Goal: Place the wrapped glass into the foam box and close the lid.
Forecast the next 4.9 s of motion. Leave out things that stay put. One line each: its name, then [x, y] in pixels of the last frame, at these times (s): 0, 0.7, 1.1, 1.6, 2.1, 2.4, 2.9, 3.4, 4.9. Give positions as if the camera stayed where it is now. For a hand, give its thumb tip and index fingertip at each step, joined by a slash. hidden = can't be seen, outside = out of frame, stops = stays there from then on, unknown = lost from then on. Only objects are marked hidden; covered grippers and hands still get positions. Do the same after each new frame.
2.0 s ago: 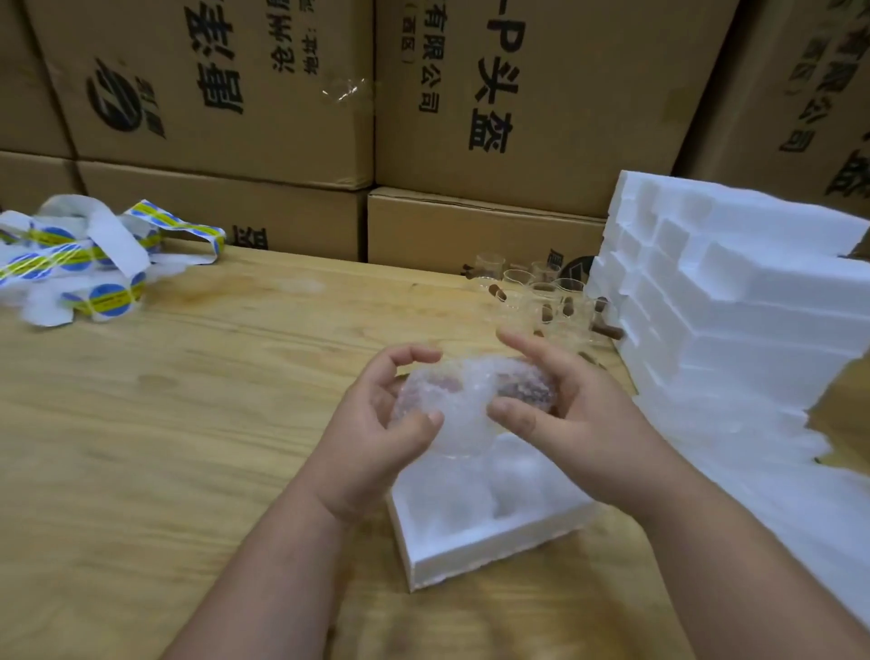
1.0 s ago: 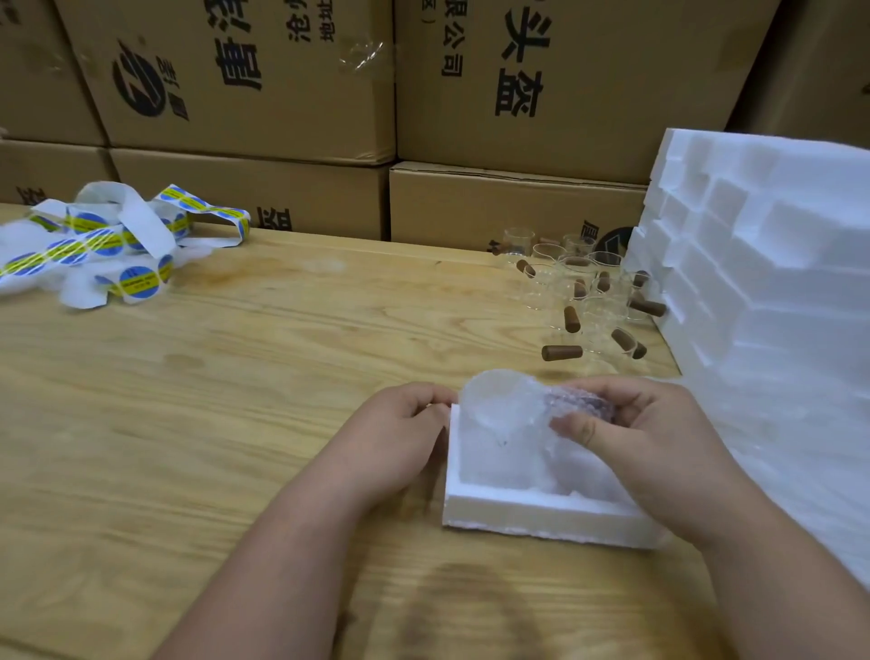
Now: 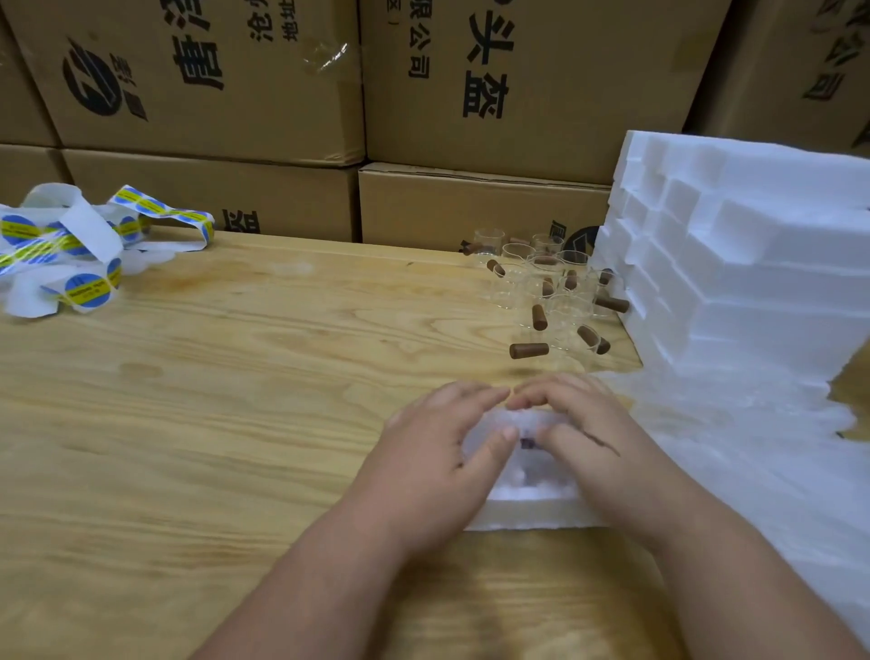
bubble-wrapped glass cup: [500, 438] [497, 433] [500, 430] [497, 427] [483, 445] [483, 445] hidden hidden hidden
white foam box base: [523, 493] [523, 493] [523, 493] [523, 493] [523, 493] [523, 493] [523, 493] [510, 507] [363, 260]
white foam box lid: [795, 229] [795, 229] [834, 221] [699, 26] [493, 303] [511, 359] [518, 427] [507, 424] [366, 232]
left hand: [511, 429]/[512, 385] [518, 435]/[509, 401] [520, 435]/[509, 402] [526, 432]/[510, 384] [459, 383]/[394, 291] [461, 435]/[408, 300] [450, 497]/[445, 359] [439, 490]/[436, 344] [407, 266]/[378, 236]
right hand: [528, 423]/[506, 417] [777, 132]/outside [822, 259]/[823, 236] [698, 127]/[710, 114] [571, 338]/[544, 315] [635, 301]/[587, 332] [600, 422]/[580, 352] [588, 413]/[560, 355] [433, 382]/[427, 376]

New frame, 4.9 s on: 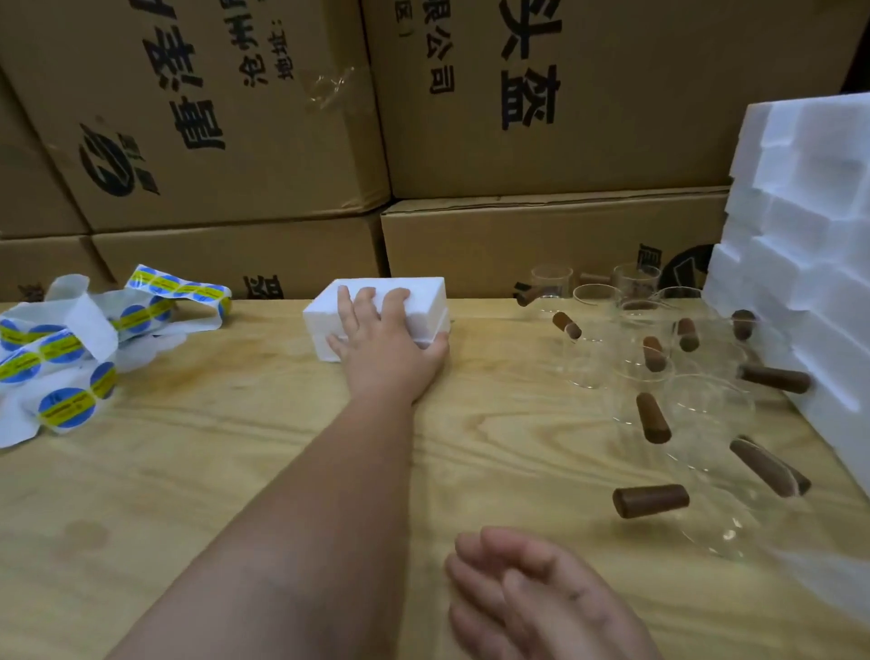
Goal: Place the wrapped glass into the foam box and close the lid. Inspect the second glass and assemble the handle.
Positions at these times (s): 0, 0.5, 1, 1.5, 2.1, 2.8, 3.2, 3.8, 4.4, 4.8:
white foam box base: [378, 340] [380, 312] [371, 324] stops
white foam box lid: [378, 303] [382, 282] [370, 287] stops
glass cup with wooden handle: [727, 508] [727, 508] [727, 508] [727, 508] [650, 510] [547, 466] [525, 493] [564, 522] [586, 544] [558, 502]
left hand: [442, 334]/[403, 298] [435, 315]/[366, 264] [489, 577]/[469, 474] [644, 580]/[586, 470] [622, 581]/[636, 563] [487, 493]/[512, 462] [501, 488]/[518, 437] [544, 502]/[572, 463] [559, 526]/[598, 486] [509, 491]/[577, 479]
right hand: [481, 583]/[466, 600] [456, 595]/[467, 586] [536, 585]/[518, 566] [775, 626]/[731, 605] [638, 534]/[626, 582] [557, 570]/[534, 593] [564, 583]/[563, 565] [544, 605]/[585, 512] [654, 535]/[609, 550] [620, 512]/[580, 508]

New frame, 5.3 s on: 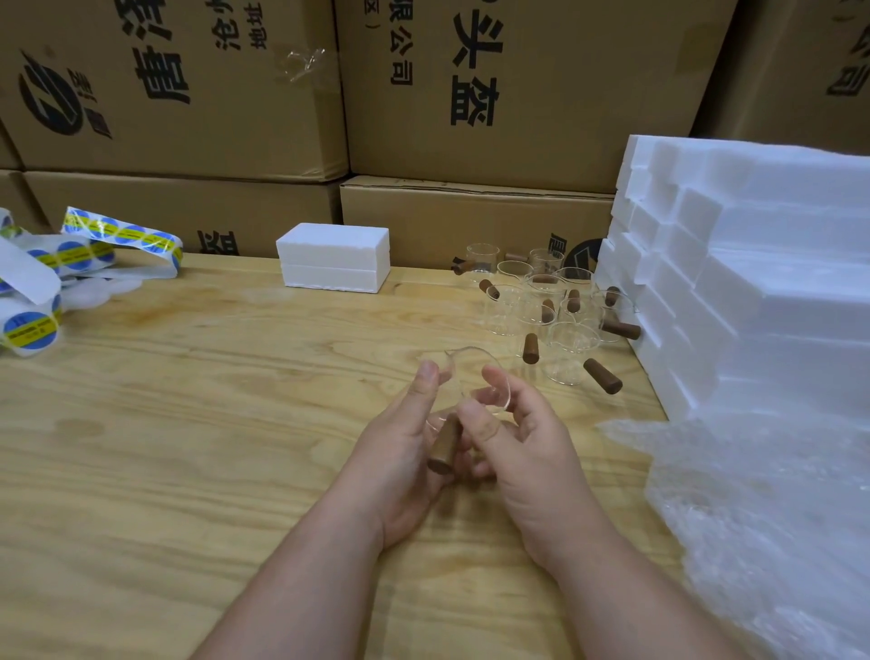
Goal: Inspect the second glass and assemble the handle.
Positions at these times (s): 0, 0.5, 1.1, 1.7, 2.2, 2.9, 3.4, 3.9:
glass cup with wooden handle: [469, 386] [484, 407] [474, 391] [456, 404] [485, 409] [481, 392] [476, 389] [494, 415]
left hand: [442, 364]/[472, 369] [484, 390]/[485, 366] [434, 372]/[476, 372] [450, 393]/[465, 383] [481, 388]/[478, 412] [444, 377]/[474, 412] [443, 369]/[462, 408] [468, 388]/[476, 435]
right hand: [456, 406]/[474, 369] [482, 390]/[495, 385] [516, 371]/[501, 371] [500, 377]/[517, 351] [503, 373]/[495, 377] [525, 383]/[518, 352] [481, 402]/[490, 364] [549, 363]/[497, 383]

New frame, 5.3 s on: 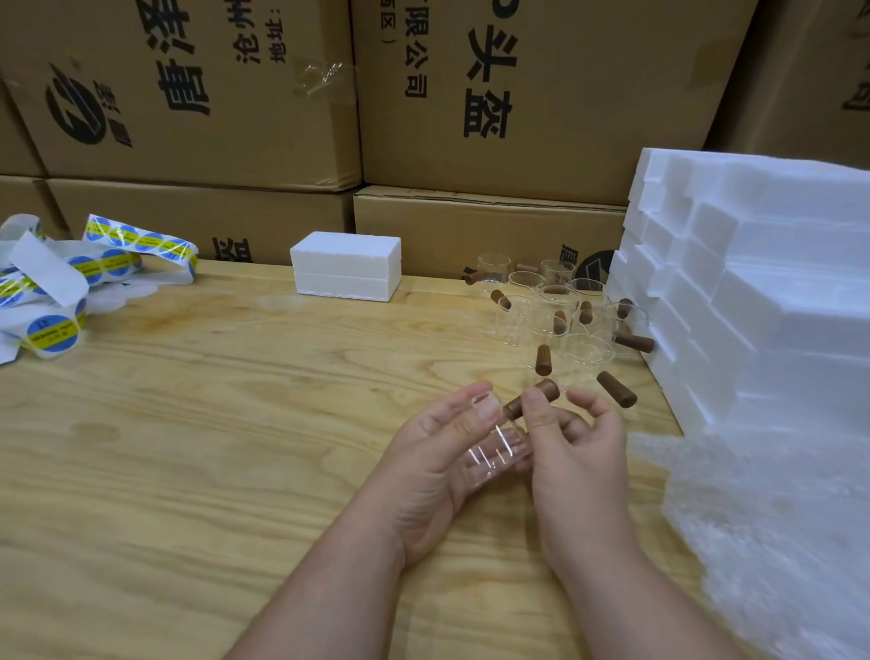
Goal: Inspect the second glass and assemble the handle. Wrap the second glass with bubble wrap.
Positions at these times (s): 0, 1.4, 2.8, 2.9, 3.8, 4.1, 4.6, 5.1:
glass cup with wooden handle: [489, 444] [491, 378] [485, 393] [493, 394] [504, 437] [513, 445] stops
clear bubble wrap pouch: hidden hidden [757, 486] [757, 486] [757, 486] [757, 486] [757, 486] [737, 366]
left hand: [501, 420]/[497, 395] [467, 377]/[477, 377] [485, 405]/[463, 364] [484, 405]/[464, 365] [525, 479]/[495, 386] [502, 466]/[485, 368] [454, 421]/[453, 371] [478, 403]/[463, 368]
right hand: [529, 390]/[558, 389] [532, 397]/[504, 397] [509, 403]/[515, 388] [530, 396]/[522, 387] [556, 420]/[576, 388] [557, 390]/[586, 341] [672, 482]/[673, 384] [744, 301]/[726, 318]

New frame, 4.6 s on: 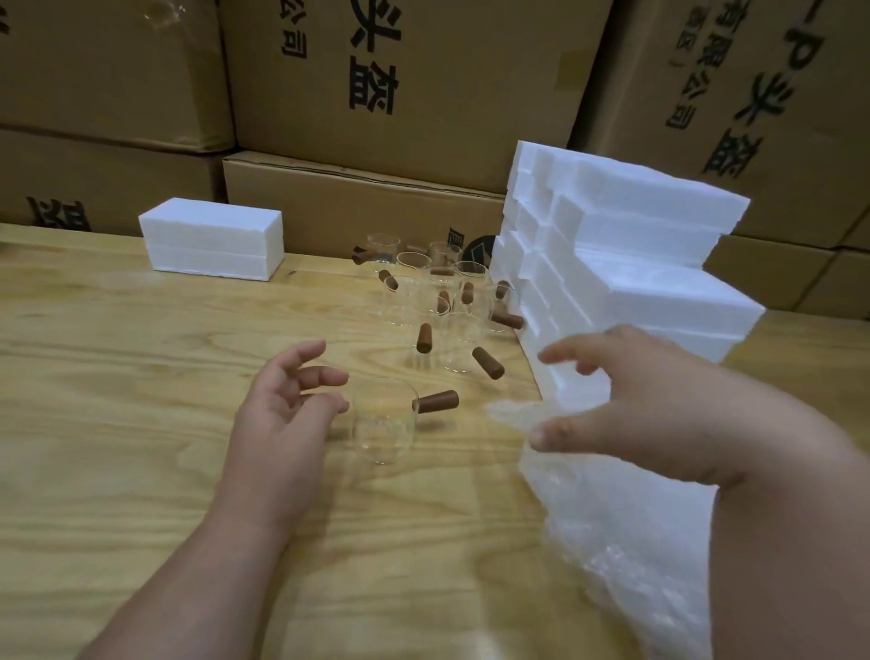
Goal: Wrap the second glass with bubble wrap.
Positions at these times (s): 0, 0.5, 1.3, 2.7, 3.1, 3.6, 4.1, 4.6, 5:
clear bubble wrap pouch: [605, 476] [552, 333] [322, 360] [345, 340] [362, 345] [341, 334] [351, 354] [287, 366] [284, 372]
left hand: [329, 402]/[326, 351] [346, 381]/[332, 347] [274, 326]/[285, 353] [304, 360]/[282, 321] [296, 363]/[285, 334] [259, 360]/[230, 348] [322, 368]/[312, 331] [310, 368]/[298, 332] [273, 368]/[270, 335]
right hand: [512, 439]/[522, 353] [569, 279]/[555, 293] [496, 300]/[465, 291] [349, 356]/[370, 354] [370, 360]/[437, 404] [399, 331]/[463, 355] [347, 417]/[339, 400] [361, 383]/[330, 367] [390, 402]/[371, 380]

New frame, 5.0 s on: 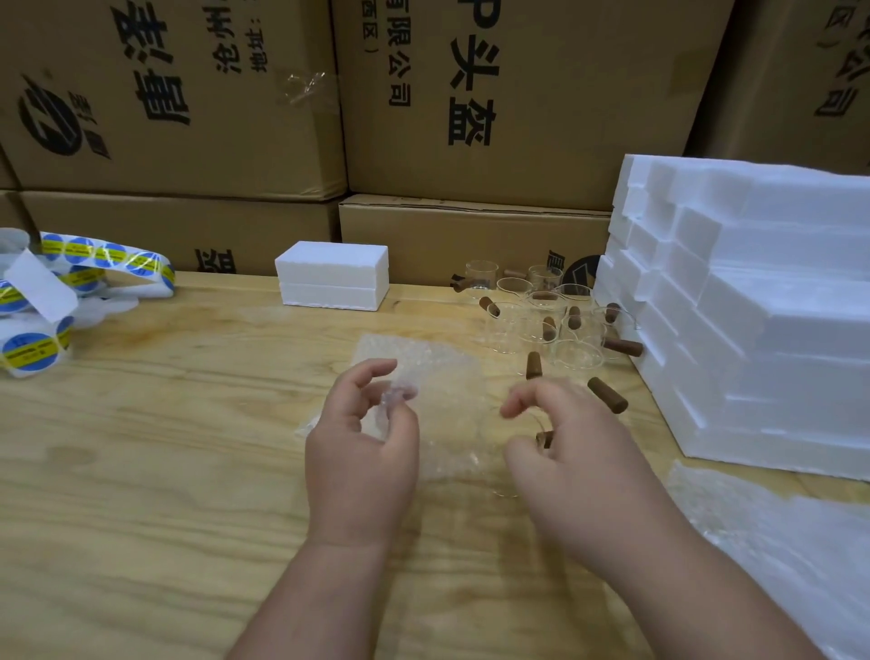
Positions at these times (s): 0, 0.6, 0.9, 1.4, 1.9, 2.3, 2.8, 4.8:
glass cup with wooden handle: [503, 460] [545, 423] [545, 372] [542, 366] [528, 368] [524, 377] [498, 396] hidden
clear bubble wrap pouch: [415, 406] [424, 405] [431, 417] [434, 416] [429, 414] [429, 415] [421, 420] hidden
left hand: [397, 399]/[396, 368] [452, 451]/[453, 404] [509, 466]/[470, 424] [467, 488]/[480, 403] [447, 445]/[460, 414] [470, 443]/[465, 444] [462, 418]/[468, 433] unknown
right hand: [515, 439]/[494, 414] [518, 421]/[555, 443] [528, 366]/[555, 392] [524, 360]/[549, 386] [513, 370]/[535, 389] [507, 377]/[532, 400] [487, 384]/[490, 426] unknown

